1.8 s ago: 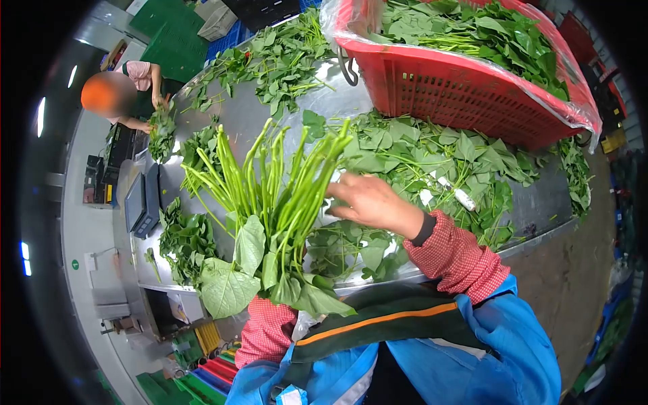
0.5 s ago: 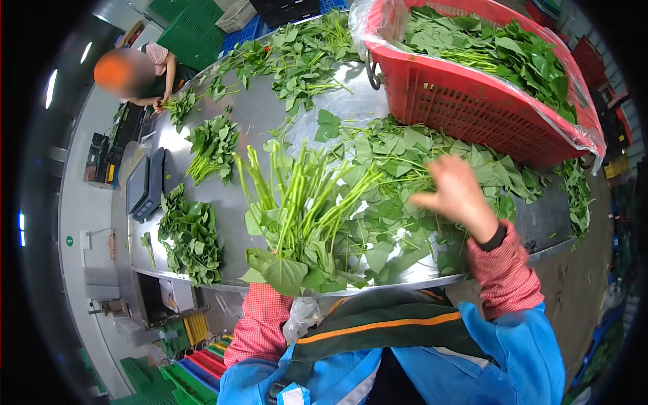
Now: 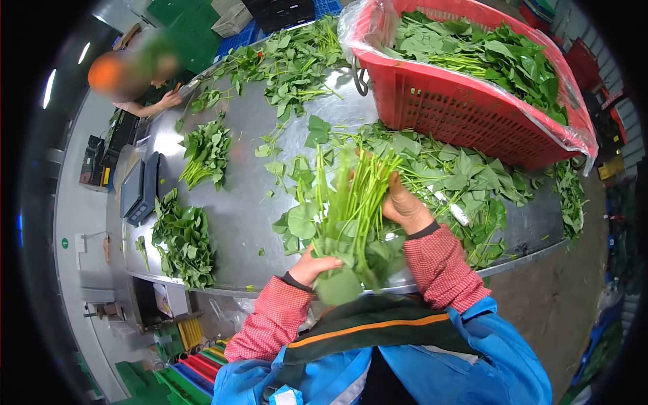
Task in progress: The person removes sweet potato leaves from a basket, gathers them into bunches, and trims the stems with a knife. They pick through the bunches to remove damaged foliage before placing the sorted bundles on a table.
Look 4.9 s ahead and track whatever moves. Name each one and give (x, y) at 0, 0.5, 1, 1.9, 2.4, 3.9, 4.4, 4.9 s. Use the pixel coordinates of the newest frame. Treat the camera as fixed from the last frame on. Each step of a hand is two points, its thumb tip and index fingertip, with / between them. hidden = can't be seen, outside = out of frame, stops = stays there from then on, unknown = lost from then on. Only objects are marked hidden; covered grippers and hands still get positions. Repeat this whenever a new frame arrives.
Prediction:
bunch of sweet potato leaves: (349, 223) (370, 220) (376, 227) (402, 163) (314, 211) (341, 220) (284, 214) (321, 220)
left hand: (339, 260)/(342, 240) (358, 264)/(347, 224) (350, 274)/(346, 223) (296, 238)/(305, 220) (304, 232)/(337, 234) (339, 259)/(344, 252) (298, 234)/(306, 231) (318, 246)/(331, 239)
right hand: (396, 173)/(357, 153) (380, 182)/(352, 162) (377, 181)/(367, 175) (358, 134)/(370, 120) (333, 296)/(318, 267) (362, 243)/(359, 247) (376, 200)/(376, 207) (342, 230)/(341, 243)

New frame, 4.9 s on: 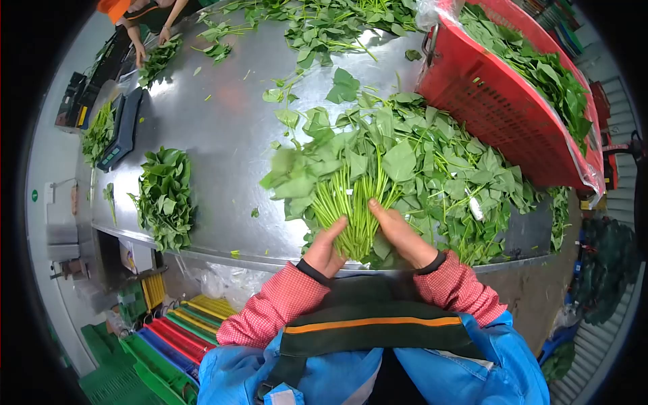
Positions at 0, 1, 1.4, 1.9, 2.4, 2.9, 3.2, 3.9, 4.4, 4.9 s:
bunch of sweet potato leaves: (346, 187) (282, 159) (257, 157) (231, 165) (237, 171) (242, 170) (243, 169) (250, 176) (251, 174) (245, 151)
left hand: (343, 218)/(355, 211) (298, 207)/(310, 195) (273, 200)/(280, 187) (243, 192)/(255, 183) (242, 207)/(258, 197) (256, 203)/(265, 196) (262, 205)/(271, 197) (268, 219)/(276, 206) (253, 200)/(268, 197) (254, 187)/(260, 185)
right hand: (371, 203)/(360, 217) (308, 196)/(318, 188) (276, 192)/(283, 188) (230, 260)/(228, 256) (261, 166)/(260, 176) (283, 159)/(279, 168) (283, 173)/(283, 175) (254, 188)/(269, 187) (261, 182)/(265, 184) (250, 268)/(244, 262)

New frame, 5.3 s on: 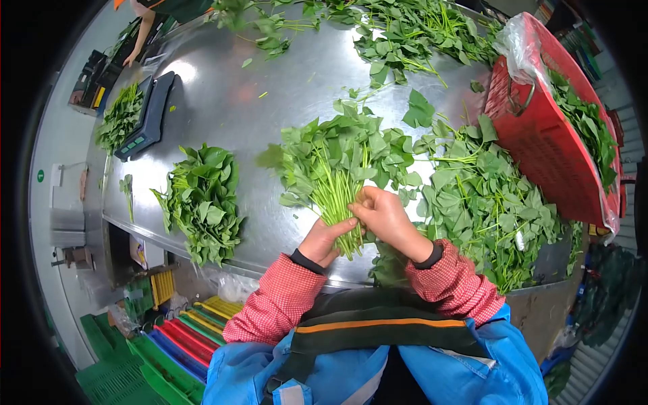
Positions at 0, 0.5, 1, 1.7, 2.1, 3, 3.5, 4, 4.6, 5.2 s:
bunch of sweet potato leaves: (332, 177) (317, 171) (335, 182) (275, 102) (258, 96) (253, 87) stops
bunch of sweet potato leaves: hidden hidden hidden hidden hidden (608, 133) (570, 124) (567, 120) stops
small sprig of leaves: hidden (349, 329) (373, 214) (382, 217) (363, 207) hidden hidden hidden hidden hidden
left hand: (354, 219)/(357, 208) (342, 205)/(347, 205) (351, 218)/(357, 212) (219, 94)/(239, 75) (218, 109)/(233, 84) (510, 161)/(539, 140) (553, 164)/(574, 149) (551, 155)/(571, 150) (551, 154)/(572, 148) (554, 155)/(576, 147)
right hand: (352, 207)/(357, 206) (356, 308)/(354, 298) (374, 212)/(370, 214) (397, 199)/(396, 203) (366, 189)/(364, 191) (577, 157)/(573, 153) (570, 152)/(570, 128) (571, 149)/(573, 135) (579, 142)/(580, 130) (576, 147)/(575, 128)

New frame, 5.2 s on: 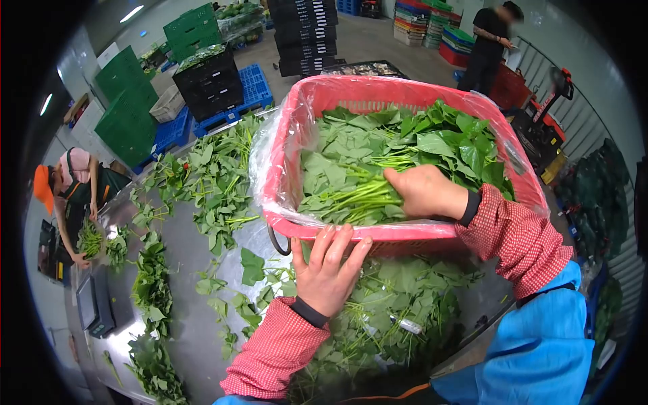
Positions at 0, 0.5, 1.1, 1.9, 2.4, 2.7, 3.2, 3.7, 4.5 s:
bunch of sweet potato leaves: (354, 192) (357, 99) (189, 359) (291, 392) (281, 379) (324, 388) (312, 383) stops
white-handled knife: (401, 322) (401, 322) (401, 322) (401, 322) (401, 322) (402, 325) (353, 360) (326, 376) hidden
left hand: (351, 262)/(365, 239) (353, 270)/(367, 241) (323, 309)/(315, 361) (318, 365)/(307, 334) (286, 359)/(286, 344) (328, 367)/(329, 355) (317, 364)/(317, 353) (316, 367)/(316, 353) (316, 367)/(311, 348)
right hand: (406, 204)/(396, 179) (438, 128)/(431, 93) (348, 358)/(339, 300) (329, 379)/(345, 362) (411, 323)/(416, 316) (406, 329)/(408, 321) (373, 368)/(368, 359) (348, 378)/(345, 367) (359, 353)/(365, 348)

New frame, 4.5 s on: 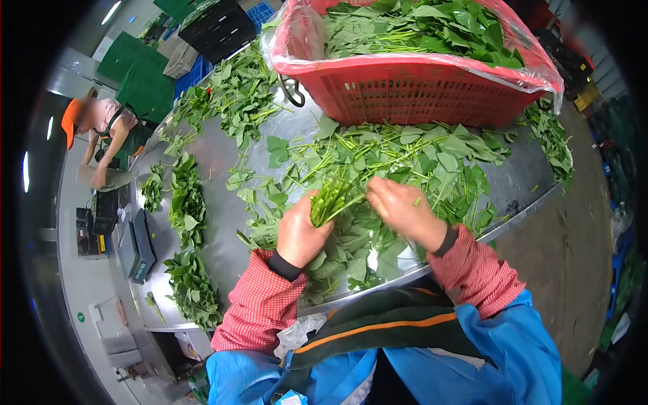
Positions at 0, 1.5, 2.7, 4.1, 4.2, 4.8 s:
bunch of sweet potato leaves: (324, 228) (318, 205) (282, 225) (296, 239) (294, 242) (292, 250)
left hand: (330, 217)/(324, 194) (342, 250)/(308, 220) (298, 257)/(252, 226) (290, 269)/(258, 236) (288, 269)/(258, 238) (300, 282)/(283, 245)
right hand: (374, 197)/(381, 193) (325, 249)/(308, 234) (302, 241)/(319, 224) (357, 163)/(361, 164) (355, 154)/(359, 155) (335, 190)/(333, 181)

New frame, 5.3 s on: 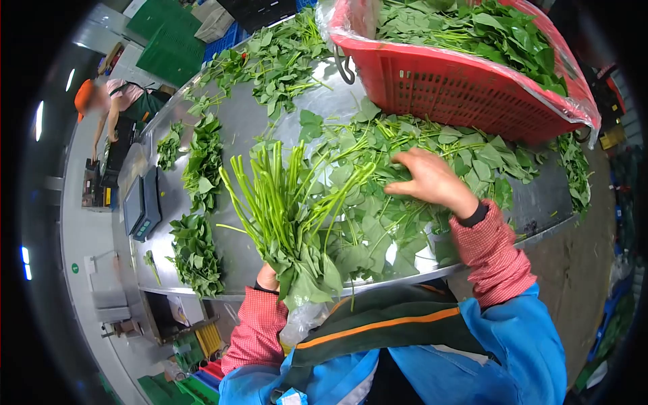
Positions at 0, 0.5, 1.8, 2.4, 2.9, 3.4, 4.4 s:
bunch of sweet potato leaves: (289, 228) (301, 228) (281, 230) (292, 231) (295, 229) (328, 220) (373, 218)
left hand: (284, 258)/(293, 234) (299, 266)/(305, 236) (275, 266)/(301, 245) (286, 268)/(307, 241) (289, 268)/(310, 245) (329, 260)/(325, 226) (294, 231)/(293, 222)
right hand: (398, 178)/(400, 159) (387, 150)/(359, 155) (385, 160)/(386, 146) (369, 171)/(376, 173) (349, 180)/(345, 164) (336, 155)/(346, 156) (362, 169)/(371, 164)

